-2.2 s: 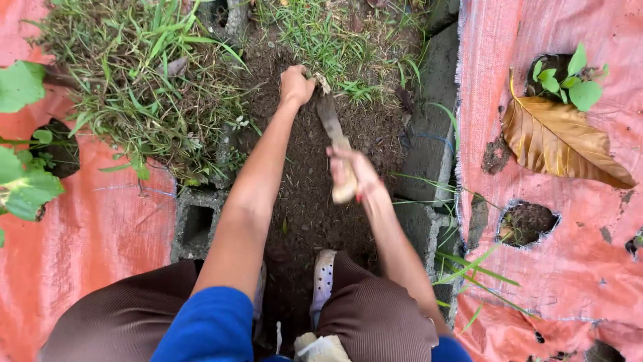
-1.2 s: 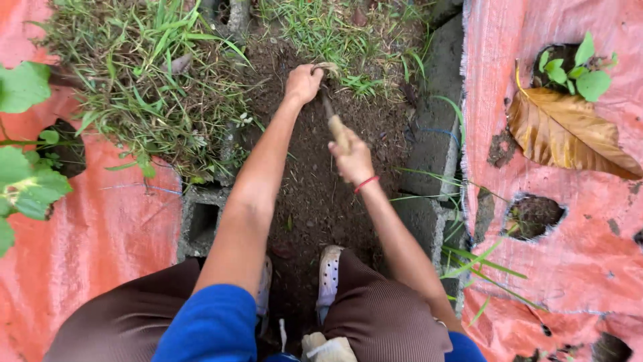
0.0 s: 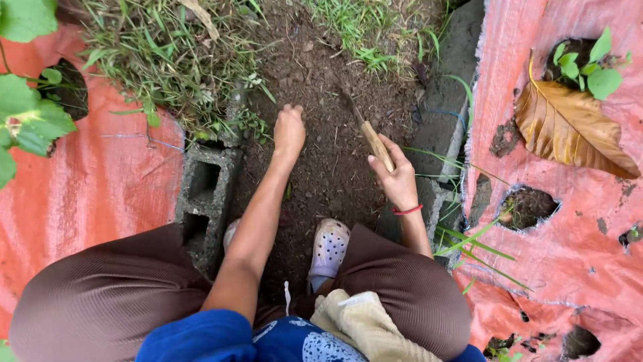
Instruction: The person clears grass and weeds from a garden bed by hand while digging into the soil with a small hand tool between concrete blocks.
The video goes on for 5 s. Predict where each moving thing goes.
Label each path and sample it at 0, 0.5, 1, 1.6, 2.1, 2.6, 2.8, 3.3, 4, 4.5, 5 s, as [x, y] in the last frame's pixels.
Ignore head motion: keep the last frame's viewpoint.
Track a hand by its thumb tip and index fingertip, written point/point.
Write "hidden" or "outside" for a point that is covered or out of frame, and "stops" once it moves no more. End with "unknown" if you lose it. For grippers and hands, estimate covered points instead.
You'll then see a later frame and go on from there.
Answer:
wooden-handled knife: [364, 125] [369, 121] [368, 95] [361, 104] [367, 90] [355, 109] [353, 100] [353, 99] [362, 116] [377, 131] [363, 140]
left hand: [302, 119]/[304, 111] [336, 54]/[348, 39] [344, 44]/[347, 35] [339, 48]/[347, 37] [345, 35]/[351, 25] [345, 44]/[351, 35] [347, 44]/[355, 34] [352, 30]/[351, 18] [342, 43]/[339, 31] [320, 71]/[316, 62] [343, 79]/[338, 72]
right hand: [370, 160]/[380, 139] [388, 152]/[388, 139] [379, 132]/[382, 125] [354, 149]/[366, 137] [363, 122]/[362, 130] [346, 116]/[349, 121] [338, 116]/[343, 123] [338, 113]/[347, 120] [353, 135]/[355, 132] [368, 152]/[375, 146] [357, 163]/[363, 159]

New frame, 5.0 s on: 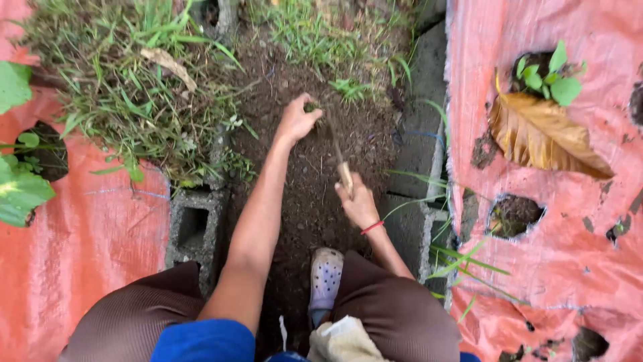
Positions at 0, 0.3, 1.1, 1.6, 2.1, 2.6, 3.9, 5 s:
wooden-handled knife: [342, 163] [361, 159] [357, 156] [354, 155] [370, 176] [362, 153] [360, 165] [374, 168]
left hand: [317, 106]/[311, 99] [310, 88]/[304, 83] [343, 99]/[335, 83] [347, 93]/[343, 81] [354, 106]/[354, 88] [353, 102]/[352, 90] [351, 96]/[346, 82] [359, 95]/[355, 84]
right hand: [338, 186]/[344, 181] [369, 183]/[364, 178] [357, 175]/[361, 167] [350, 184]/[365, 170] [375, 203]/[373, 189] [366, 180]/[367, 173] [357, 198]/[363, 186] [374, 197]/[378, 186]

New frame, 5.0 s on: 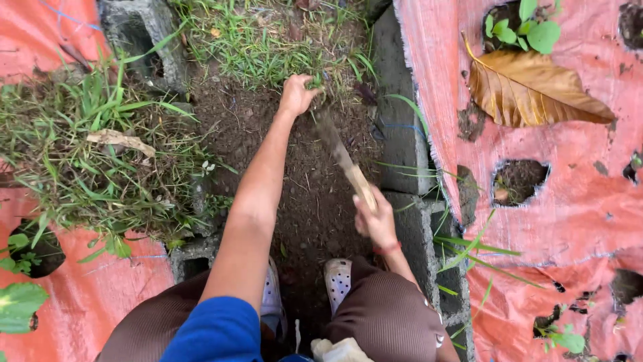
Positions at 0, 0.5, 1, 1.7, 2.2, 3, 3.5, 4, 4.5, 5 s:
wooden-handled knife: [350, 168] [351, 162] [359, 175] [367, 175] [384, 181] [353, 132] [342, 157] [331, 148] [308, 147] [305, 145]
small green grass tuft: [315, 83] [308, 79] [292, 117] [307, 121] [323, 138] [294, 108] [260, 110] hidden hidden hidden
left hand: [321, 90]/[314, 78] [313, 87]/[309, 80] [298, 129]/[293, 123] [313, 131]/[306, 127] [322, 151]/[311, 138] [298, 116]/[291, 105] [253, 121]/[259, 114] [102, 152]/[57, 112] [286, 99]/[274, 72] [240, 80]/[232, 72]
right hand: [357, 199]/[360, 184] [356, 193]/[360, 179] [360, 207]/[365, 192] [372, 203]/[374, 185] [398, 210]/[396, 190] [366, 129]/[376, 113] [343, 181]/[355, 143] [340, 173]/[345, 139] [330, 172]/[314, 157] [320, 160]/[311, 155]

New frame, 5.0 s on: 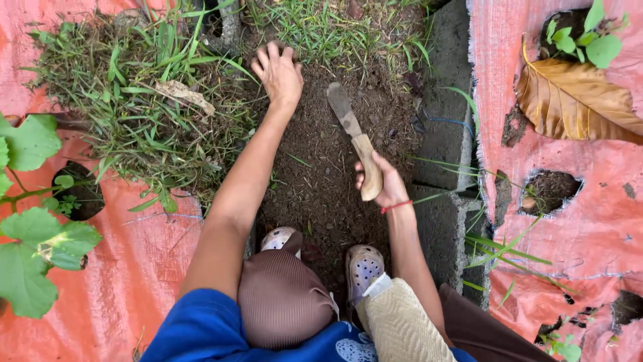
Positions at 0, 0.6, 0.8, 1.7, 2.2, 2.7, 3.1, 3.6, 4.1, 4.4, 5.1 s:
wooden-handled knife: [359, 138] [351, 127] [356, 131] [348, 108] [348, 97] [367, 127] [365, 121] [353, 128] [383, 127] [384, 126] [392, 126]
bunch of grass with roots: hidden hidden [327, 42] [321, 50] [317, 49] [310, 57] [318, 84] [317, 71] [339, 131] [328, 109] [322, 176]
left hand: [301, 66]/[295, 57] [307, 48]/[305, 33] [327, 64]/[329, 44] [324, 55]/[323, 46] [320, 56]/[318, 46] [308, 59]/[308, 50] [322, 84]/[321, 74] [316, 81]/[312, 71] [340, 132]/[337, 129] [341, 109]/[316, 91] [323, 165]/[318, 168]
right hand: [373, 154]/[361, 148] [357, 154]/[361, 137] [363, 162]/[365, 146] [362, 137]/[361, 126] [353, 127]/[364, 106] [372, 159]/[383, 138] [367, 157]/[380, 135] [358, 160]/[368, 140] [386, 160]/[398, 139] [386, 159]/[397, 139] [395, 160]/[406, 139]

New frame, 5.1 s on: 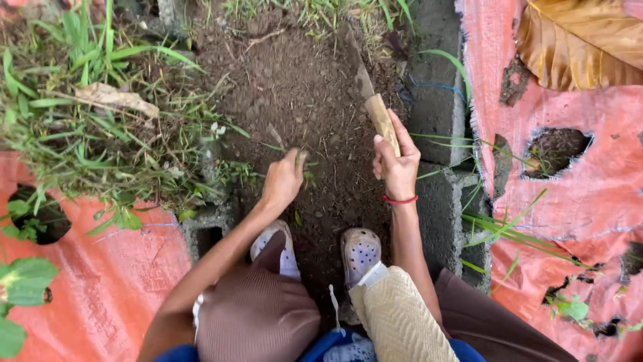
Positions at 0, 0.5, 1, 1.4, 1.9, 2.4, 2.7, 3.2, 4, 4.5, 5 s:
wooden-handled knife: [372, 99] [358, 99] [320, 106] [332, 70] [324, 110] [342, 103] [356, 116] [343, 91] [350, 88] [366, 105] [349, 112]
bunch of grass with roots: [301, 161] [299, 42] [276, 62] [313, 87] [263, 27] [281, 13] [318, 25] [318, 20] [332, 13] [323, 8] [332, 16]
left hand: [301, 149]/[297, 152] [291, 42]/[289, 45] [270, 54]/[266, 59] [296, 88]/[299, 85] [266, 32]/[252, 20] [284, 25]/[278, 16] [325, 38]/[311, 28] [323, 32]/[311, 23] [327, 25]/[331, 11] [324, 16]/[322, 5] [339, 27]/[330, 2]
right hand: [377, 138]/[389, 112] [367, 135]/[376, 109] [332, 137]/[341, 105] [342, 115]/[351, 84] [353, 133]/[341, 125] [360, 135]/[351, 131] [377, 140]/[365, 134] [359, 126]/[353, 119] [365, 122]/[360, 112] [378, 138]/[381, 120] [361, 143]/[374, 120]

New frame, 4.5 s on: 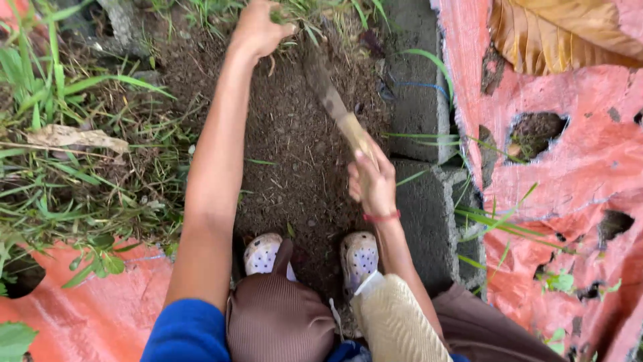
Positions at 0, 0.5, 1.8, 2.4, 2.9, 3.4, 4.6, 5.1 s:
wooden-handled knife: [344, 118] [328, 128] [341, 100] [346, 126] [326, 92] [314, 79] [374, 120] [303, 147]
bunch of grass with roots: [285, 14] [296, 23] [281, 11] [244, 7] outside outside [272, 36] [247, 4]
left hand: [288, 23]/[284, 12] [304, 33]/[291, 8] [294, 14]/[280, 3] [260, 20]/[249, 8] [267, 14]/outside outside [284, 45]/[277, 30] [265, 14]/[255, 2]
right hand: [359, 151]/[360, 130] [344, 159]/[354, 134] [357, 123]/[350, 111] [358, 163]/[362, 140] [341, 122]/[343, 103] [322, 115]/[335, 87] [363, 172]/[380, 143] [326, 168]/[340, 140]

